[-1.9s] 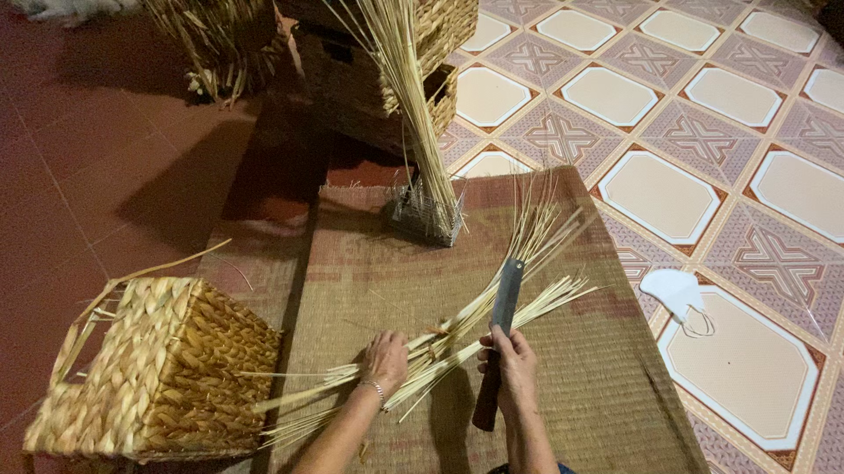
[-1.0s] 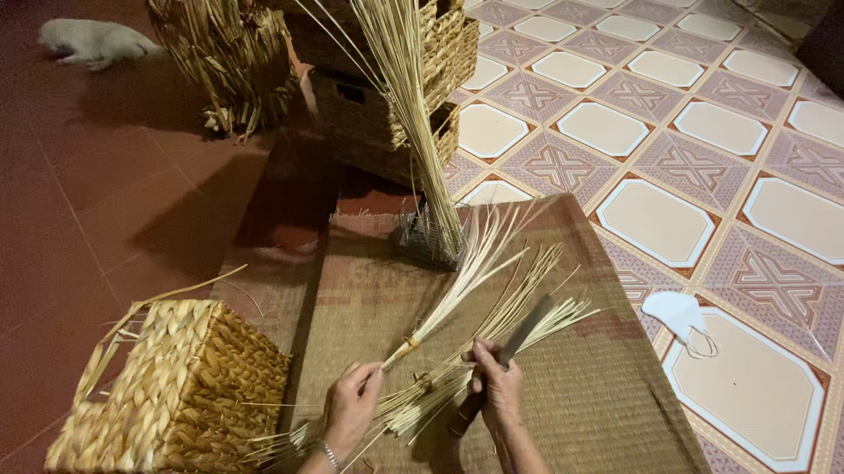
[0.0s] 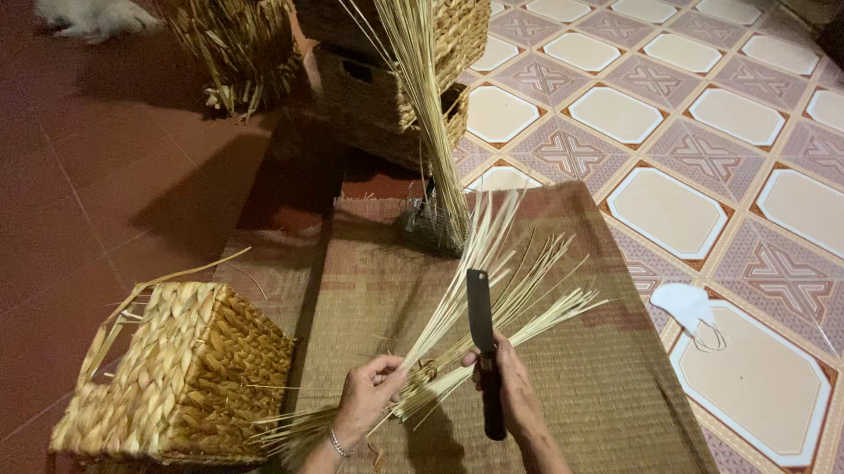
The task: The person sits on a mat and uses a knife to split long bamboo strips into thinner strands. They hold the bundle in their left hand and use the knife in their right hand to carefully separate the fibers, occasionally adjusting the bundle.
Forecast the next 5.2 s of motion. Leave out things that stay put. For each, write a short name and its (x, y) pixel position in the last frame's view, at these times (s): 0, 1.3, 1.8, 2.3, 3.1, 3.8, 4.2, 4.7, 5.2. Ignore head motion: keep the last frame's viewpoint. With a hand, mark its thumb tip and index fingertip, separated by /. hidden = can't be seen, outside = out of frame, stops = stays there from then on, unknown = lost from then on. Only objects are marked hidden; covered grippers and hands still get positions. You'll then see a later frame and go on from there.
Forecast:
knife with wooden handle: (487, 353) (455, 388) (534, 372) (606, 393) (439, 398) (548, 364) (605, 362) (482, 377) (478, 382)
bundle of pale bamboo strips: (415, 353) (428, 343) (412, 334) (369, 321) (424, 341) (405, 337) (387, 329) (397, 335) (404, 348)
left hand: (404, 372)/(407, 365) (398, 387)/(399, 389) (368, 382)/(375, 382) (322, 378)/(326, 377) (404, 393)/(411, 389) (388, 389)/(389, 391) (365, 386)/(370, 388) (382, 373)/(397, 366) (402, 378)/(410, 355)
right hand: (504, 344)/(483, 330) (451, 384)/(435, 364) (531, 348)/(522, 336) (626, 349)/(612, 334) (433, 395)/(422, 380) (551, 347)/(548, 335) (612, 339)/(605, 329) (484, 370)/(488, 344) (413, 404)/(412, 382)

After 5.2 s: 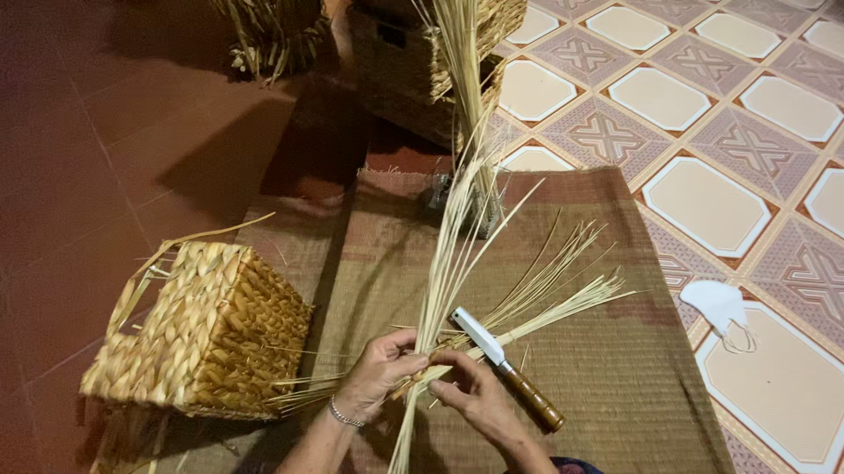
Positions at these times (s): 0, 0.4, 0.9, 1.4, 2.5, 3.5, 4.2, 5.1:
bundle of pale bamboo strips: (429, 329) (443, 334) (444, 339) (443, 340) (439, 332) (439, 334) (447, 335) (454, 340)
small brown fiber tie: hidden (431, 362) (436, 369) (437, 373) (436, 367) (436, 371) (440, 369) (511, 343)
left hand: (426, 359)/(434, 337) (424, 352)/(423, 322) (427, 385)/(422, 379) (428, 378)/(425, 381) (425, 368)/(425, 370) (427, 370)/(429, 370) (426, 368)/(428, 371) (432, 353)/(432, 360)
right hand: (435, 386)/(433, 363) (436, 375)/(436, 369) (443, 381)/(437, 374) (441, 374)/(444, 374) (442, 374)/(442, 377) (441, 374)/(445, 376) (449, 366)/(447, 375) (464, 352)/(462, 356)

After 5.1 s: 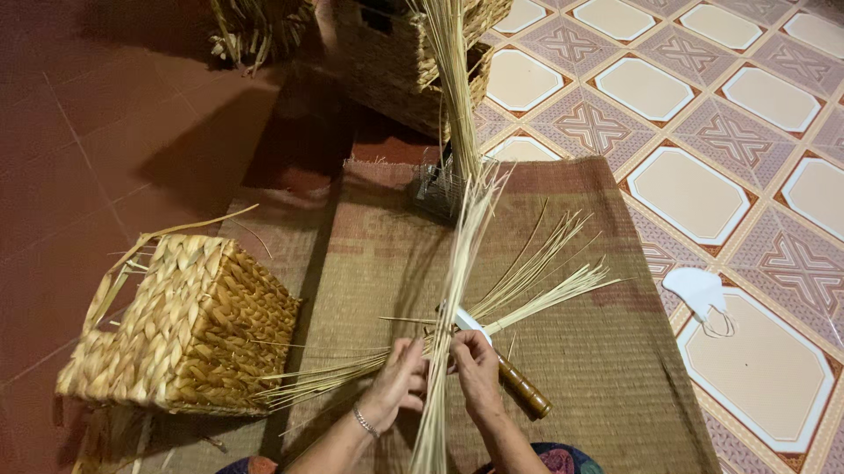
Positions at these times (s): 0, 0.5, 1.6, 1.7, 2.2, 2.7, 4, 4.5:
knife with wooden handle: (501, 361) (501, 361) (545, 351) (543, 349) (575, 324) (496, 370) outside outside
bundle of pale bamboo strips: (443, 329) (411, 318) (420, 303) (411, 304) (421, 312) (415, 320) stops
small brown fiber tie: (497, 333) (531, 319) (568, 307) stops
single thin bamboo strip: hidden hidden hidden hidden hidden (512, 303) (439, 442) (414, 426)
left hand: (422, 343)/(422, 350) (410, 350)/(422, 350) (400, 317)/(399, 315) (394, 317)/(392, 309) (402, 321)/(408, 312) (418, 337)/(420, 332) outside outside/(304, 471)
right hand: (453, 341)/(452, 345) (545, 319)/(545, 320) (503, 361)/(520, 325) (507, 354)/(524, 327) (558, 328)/(552, 317) (481, 360)/(474, 317) outside outside/(454, 436)

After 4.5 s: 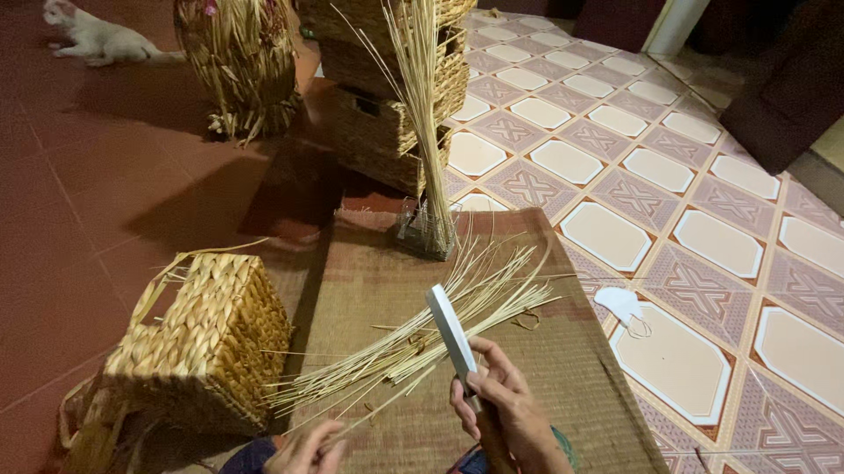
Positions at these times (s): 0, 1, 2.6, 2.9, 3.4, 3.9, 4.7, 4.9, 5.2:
knife with wooden handle: (470, 379) (488, 387) (576, 348) (591, 344) (506, 386) (462, 410) (525, 372) (509, 378) (540, 370)
single thin bamboo strip: (429, 362) (456, 382) (441, 387) (414, 352) (485, 359) (491, 350) (466, 370) (467, 374) (466, 378)
left hand: (333, 445)/(333, 427) (328, 467)/(329, 462) (333, 436)/(335, 429) (347, 409)/(351, 403) (407, 418)/(410, 415) (423, 412)/(422, 415) (336, 469)/(343, 448) (406, 445)/(401, 398) (385, 428)/(388, 429)
right hand: (472, 371)/(463, 344) (482, 382)/(476, 375) (572, 328)/(566, 328) (577, 336)/(569, 330) (494, 379)/(487, 369) (459, 412)/(446, 396) (511, 358)/(507, 349) (498, 371)/(495, 362) (523, 356)/(519, 349)

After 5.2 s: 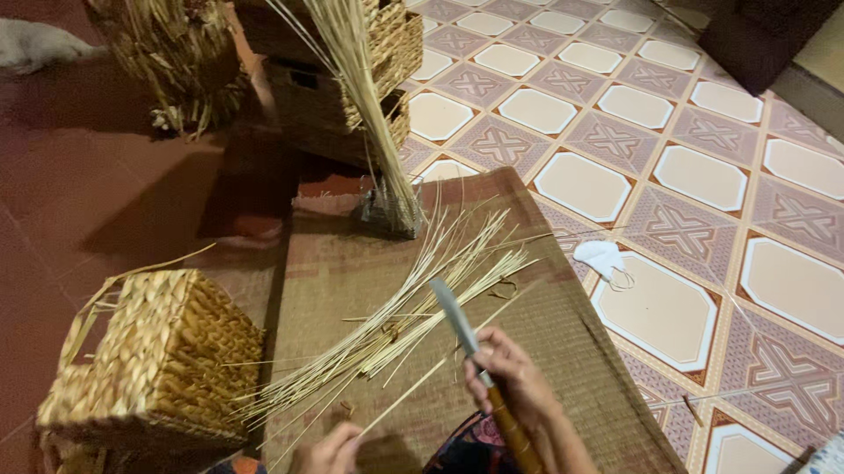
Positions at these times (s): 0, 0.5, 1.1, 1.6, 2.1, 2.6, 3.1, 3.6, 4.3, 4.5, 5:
knife with wooden handle: (484, 375) (608, 309) (404, 410) (431, 385) (411, 402) (488, 357) (396, 411) (532, 371) (581, 370) (642, 399) (594, 402)
single thin bamboo strip: (429, 375) (337, 392) (299, 415) (308, 399) (298, 425) (291, 429) (276, 449) (344, 391) (566, 393) (617, 394) (575, 363)
left hand: (356, 436)/(362, 435) (293, 424)/(297, 419) (334, 393)/(340, 381) (325, 395)/(316, 378) (336, 408)/(338, 406) (288, 432)/(290, 433) (343, 404)/(344, 401) (339, 397)/(338, 394) (457, 339)/(492, 323) (420, 338)/(425, 328) (357, 345)/(354, 342)
right hand: (477, 351)/(474, 343) (605, 285)/(597, 273) (404, 396)/(388, 370) (429, 364)/(419, 343) (406, 384)/(400, 368) (482, 331)/(475, 316) (394, 396)/(384, 379) (528, 346)/(519, 326) (556, 368)/(567, 358) (617, 389)/(628, 387) (576, 393)/(588, 394)

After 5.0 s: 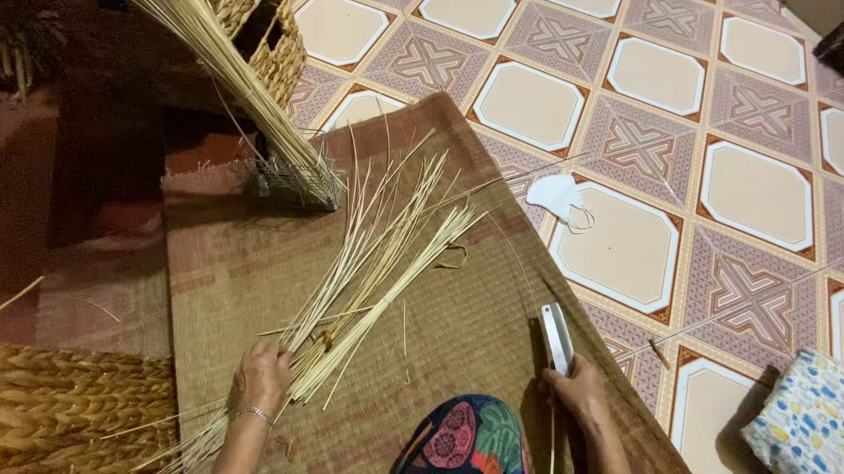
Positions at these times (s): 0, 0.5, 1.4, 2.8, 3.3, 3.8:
knife with wooden handle: (567, 379) (570, 375) (402, 439) outside outside outside
single thin bamboo strip: (549, 362) (529, 324) stops
single thin bamboo strip: hidden hidden (310, 441) outside (321, 441) (318, 434)
left hand: (289, 356)/(286, 351) (291, 340)/(292, 333) outside outside outside outside
right hand: (548, 372)/(560, 369) (547, 368)/(567, 358) (383, 414)/(376, 352) outside outside (363, 471)/(355, 434)

